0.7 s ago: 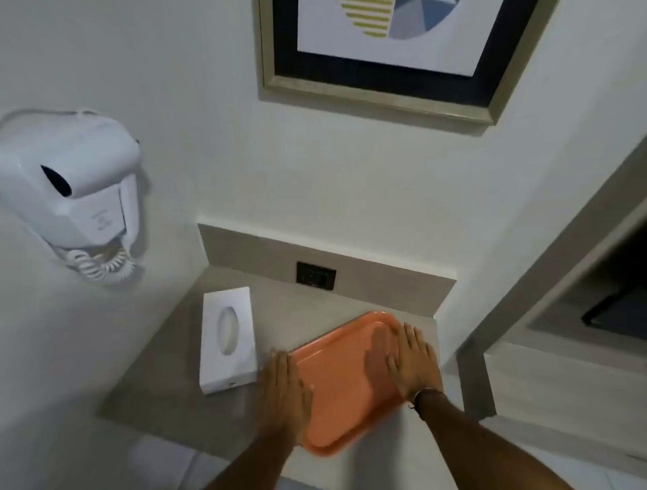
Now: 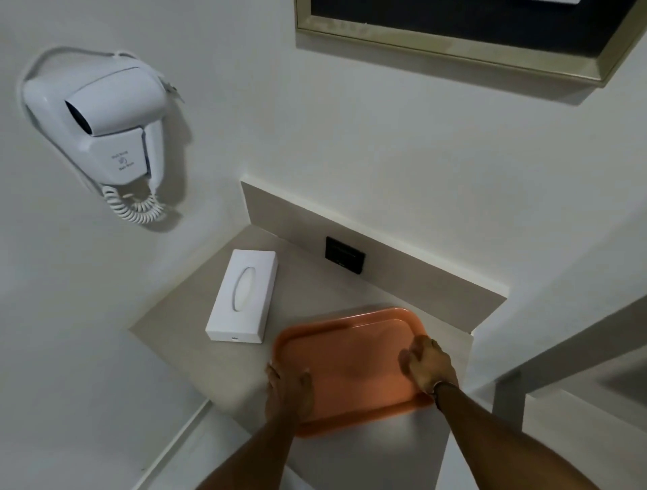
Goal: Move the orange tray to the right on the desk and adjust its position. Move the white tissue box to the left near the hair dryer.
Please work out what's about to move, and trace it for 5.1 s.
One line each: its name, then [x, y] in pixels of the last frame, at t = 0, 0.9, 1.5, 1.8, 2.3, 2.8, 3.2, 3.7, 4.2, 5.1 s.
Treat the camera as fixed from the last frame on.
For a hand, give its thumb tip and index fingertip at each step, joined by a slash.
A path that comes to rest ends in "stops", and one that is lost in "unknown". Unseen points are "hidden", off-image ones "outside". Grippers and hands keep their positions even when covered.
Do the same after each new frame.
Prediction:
orange plastic tray: [352, 370] [369, 361] [369, 357] [372, 360] [375, 358] [392, 337] stops
white tissue box: [243, 295] [243, 295] [243, 295] [243, 295] [243, 295] [243, 295] [243, 295] [243, 295] [242, 292] [240, 255]
left hand: [307, 369]/[271, 362] [331, 319]/[316, 302] [335, 330]/[326, 300] [327, 397]/[325, 369] [327, 421]/[329, 376] [350, 391]/[350, 352] [342, 394]/[341, 352] [247, 342]/[237, 305] [233, 320]/[212, 290] [223, 276]/[216, 253]
right hand: [404, 351]/[414, 348] [432, 395]/[440, 394] [415, 392]/[442, 389] [359, 408]/[387, 389] [345, 432]/[378, 408] [363, 401]/[398, 379] [361, 403]/[395, 380] [267, 349]/[302, 326] [230, 326]/[255, 302] [230, 286]/[249, 270]

